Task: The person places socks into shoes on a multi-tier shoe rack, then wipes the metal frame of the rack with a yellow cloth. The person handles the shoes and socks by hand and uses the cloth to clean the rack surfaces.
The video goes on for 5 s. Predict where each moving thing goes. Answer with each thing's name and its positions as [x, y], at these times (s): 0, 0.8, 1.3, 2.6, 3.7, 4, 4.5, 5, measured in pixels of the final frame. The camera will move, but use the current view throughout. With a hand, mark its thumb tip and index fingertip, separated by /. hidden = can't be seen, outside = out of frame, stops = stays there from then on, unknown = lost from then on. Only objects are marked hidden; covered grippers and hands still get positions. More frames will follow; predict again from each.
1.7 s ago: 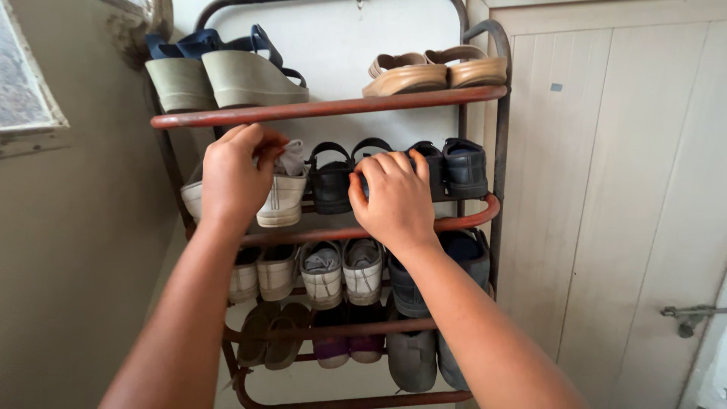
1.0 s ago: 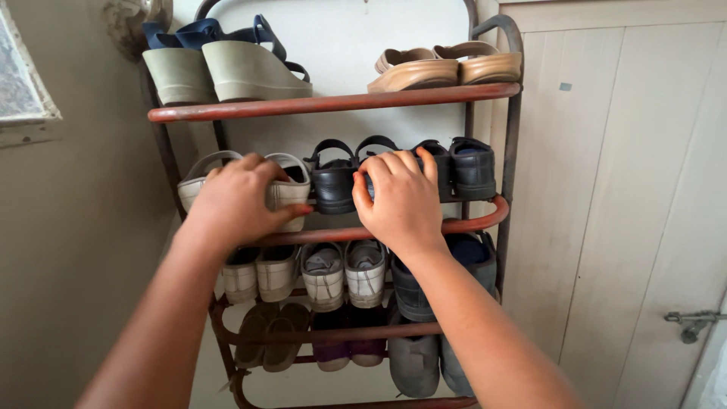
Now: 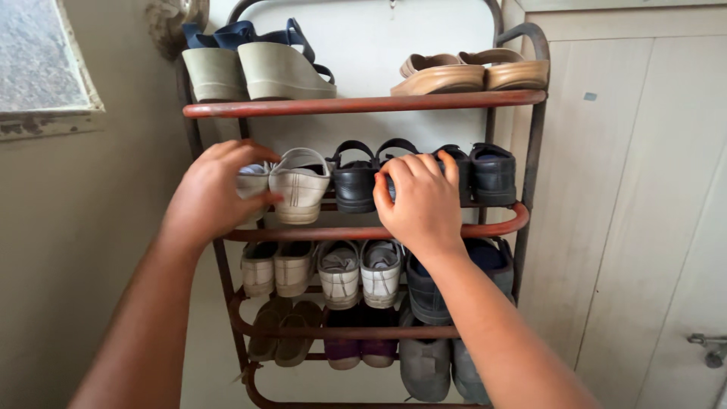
white strap shoe: [250, 187] [245, 179] [242, 177] [231, 194] stops
white strap shoe: [299, 191] [299, 191] [299, 191] [302, 175] [299, 187] stops
left hand: [282, 201]/[273, 158] [262, 198]/[235, 167] [259, 195]/[236, 154] [322, 184]/[297, 156] [333, 167]/[300, 148] [329, 168]/[297, 149] [328, 159]/[301, 142] [328, 290]/[314, 271]
right hand: [380, 176]/[387, 176] [380, 174]/[388, 176] [379, 170]/[385, 169] [382, 176]/[403, 156] [471, 174]/[485, 154] [501, 198]/[510, 201] [423, 295]/[441, 256] [371, 299]/[374, 271]

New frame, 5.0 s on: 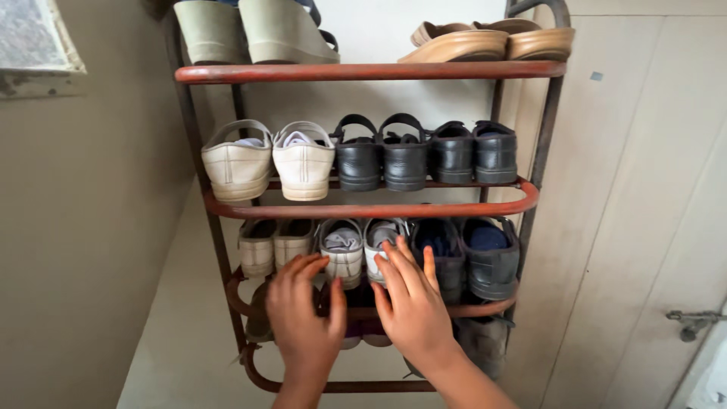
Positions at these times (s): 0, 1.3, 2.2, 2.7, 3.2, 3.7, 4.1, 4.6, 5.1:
left hand: [335, 278]/[321, 258] [293, 264]/[234, 227] [354, 365]/[346, 334] [395, 391]/[381, 346] [443, 399]/[427, 362] [430, 405]/[415, 367] [230, 301]/[199, 295] [228, 289]/[214, 283] [229, 295]/[212, 288]
right hand: [377, 288]/[381, 258] [382, 283]/[376, 273] [362, 375]/[376, 339] [408, 406]/[420, 368] [453, 396]/[480, 368] [484, 388]/[501, 359] [533, 294]/[519, 279] [507, 301]/[507, 277] [514, 314]/[514, 293]

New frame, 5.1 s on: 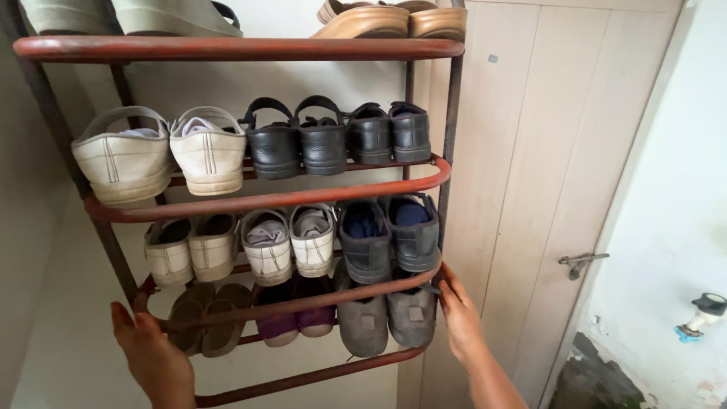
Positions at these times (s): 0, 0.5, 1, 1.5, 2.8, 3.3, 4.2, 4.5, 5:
yellow patterned cloth: hidden hidden hidden outside outside outside [663, 399] [634, 407] [578, 309]
left hand: [137, 310]/[115, 306] [156, 313]/[135, 300] [204, 347]/[165, 334] unknown
right hand: [443, 284]/[442, 264] [447, 293]/[442, 279] [467, 302]/[452, 291] [624, 346]/[602, 339] outside outside outside outside [564, 337]/[584, 316]

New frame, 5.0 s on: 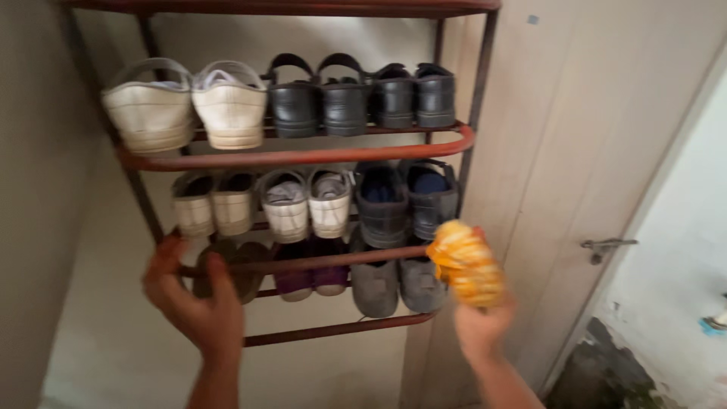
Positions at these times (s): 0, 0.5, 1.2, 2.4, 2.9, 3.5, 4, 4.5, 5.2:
yellow patterned cloth: [467, 264] [275, 314] outside [239, 86] [283, 114] [330, 201] [326, 213] [355, 271] [332, 324]
left hand: [218, 259]/[192, 246] [135, 284]/[108, 261] [10, 389]/outside [114, 300]/[17, 292] [128, 293]/[39, 279] [118, 305]/[21, 290] [116, 302]/[33, 286] [117, 298]/[36, 281] [120, 296]/[37, 279]
right hand: [470, 275]/[483, 250] [310, 316]/[289, 278] [168, 394]/[114, 381] [303, 103]/[283, 72] [334, 139]/[322, 111] [377, 202]/[348, 176] [361, 226]/[345, 204] [388, 274]/[370, 253] [350, 329]/[367, 295]

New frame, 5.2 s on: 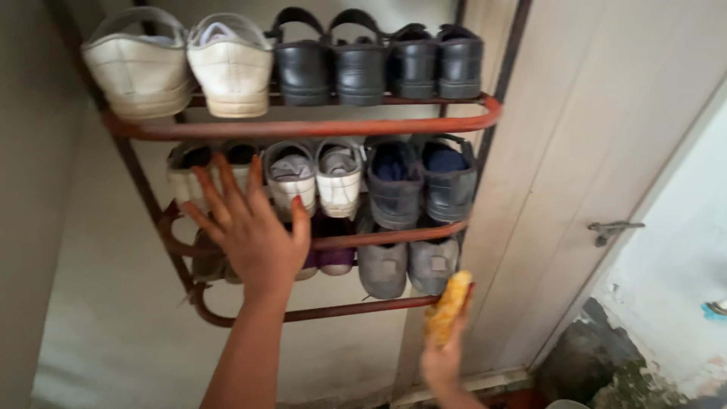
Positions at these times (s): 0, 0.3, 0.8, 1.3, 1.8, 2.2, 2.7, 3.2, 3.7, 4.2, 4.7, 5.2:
yellow patterned cloth: [450, 308] [402, 316] [292, 354] [298, 321] [386, 256] [355, 262] [345, 202] [224, 144] [392, 141] outside outside outside
left hand: [293, 202]/[252, 163] [294, 202]/[252, 164] [294, 203]/[250, 168] [297, 208]/[252, 173] [298, 207]/[257, 173] [290, 208]/[255, 176] [268, 209]/[241, 174] [286, 215]/[236, 179] [282, 209]/[241, 170] [282, 209]/[240, 172] [279, 215]/[240, 174] [282, 215]/[246, 177]
right hand: [437, 321]/[466, 298] [377, 331]/[408, 304] [281, 370]/[269, 341] [286, 363]/[267, 341] [406, 290]/[382, 244] [333, 280]/[323, 238] [358, 215]/[343, 174] [203, 184]/[160, 153] [381, 163]/[350, 148] [558, 6]/outside outside [52, 2]/outside

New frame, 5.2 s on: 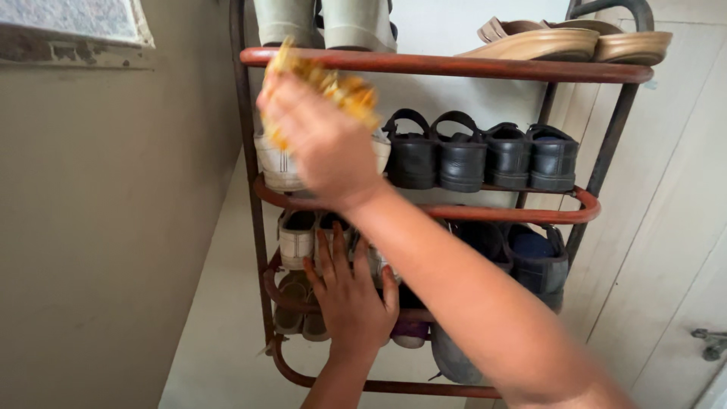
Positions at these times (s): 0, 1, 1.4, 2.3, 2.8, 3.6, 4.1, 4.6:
yellow patterned cloth: [318, 98] [531, 95] [595, 104] [336, 201] [409, 204] [566, 217] [575, 230] [388, 211]
left hand: [384, 270]/[360, 234] [381, 273]/[358, 241] [380, 274]/[357, 240] [388, 278]/[356, 238] [396, 281]/[353, 239] [388, 273]/[369, 227] [392, 272]/[361, 227] [394, 281]/[357, 237]
right hand: [288, 113]/[265, 94] [531, 122]/[500, 100] [597, 135]/[572, 107] [295, 230]/[273, 185] [371, 235]/[346, 199] [541, 233]/[516, 203] [557, 249]/[556, 208] [349, 232]/[333, 194]

